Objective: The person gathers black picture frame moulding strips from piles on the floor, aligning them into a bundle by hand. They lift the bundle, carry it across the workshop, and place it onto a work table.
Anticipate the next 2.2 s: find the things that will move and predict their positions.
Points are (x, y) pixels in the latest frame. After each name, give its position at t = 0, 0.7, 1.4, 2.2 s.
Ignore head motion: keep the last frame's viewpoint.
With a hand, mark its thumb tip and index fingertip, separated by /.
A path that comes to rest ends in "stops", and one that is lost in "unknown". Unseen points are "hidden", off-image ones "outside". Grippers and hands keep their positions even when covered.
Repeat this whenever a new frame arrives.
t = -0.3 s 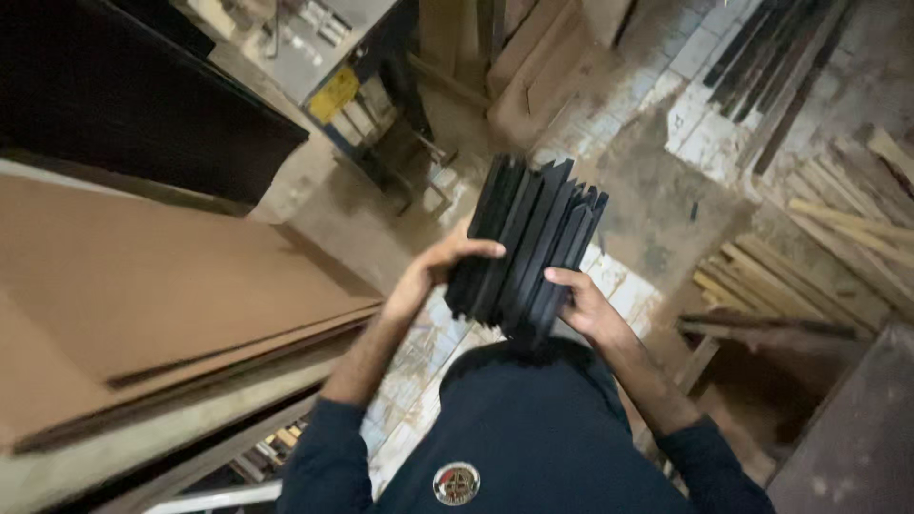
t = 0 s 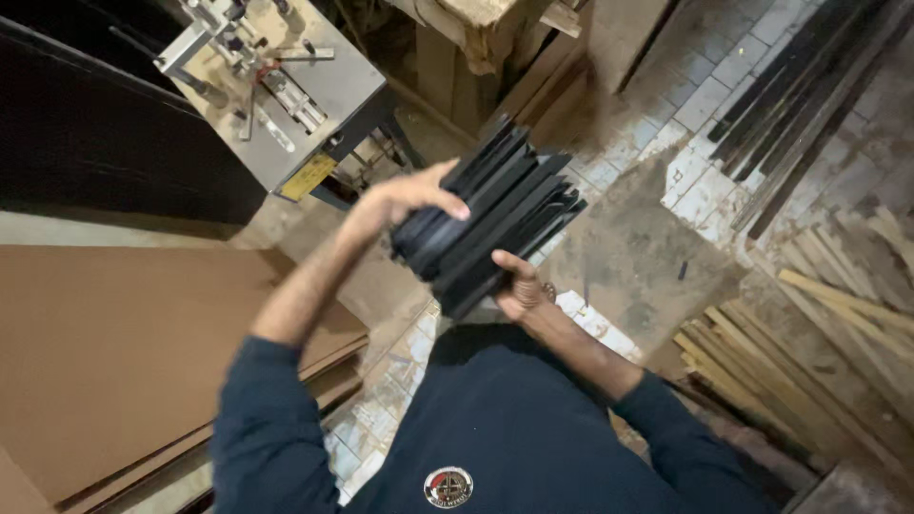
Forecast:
bundle of short black moulding strips: (488, 217) outside hidden hidden
left hand: (461, 217)/(482, 179) outside unknown
right hand: (496, 256)/(484, 234) outside outside (395, 206)/(397, 227)

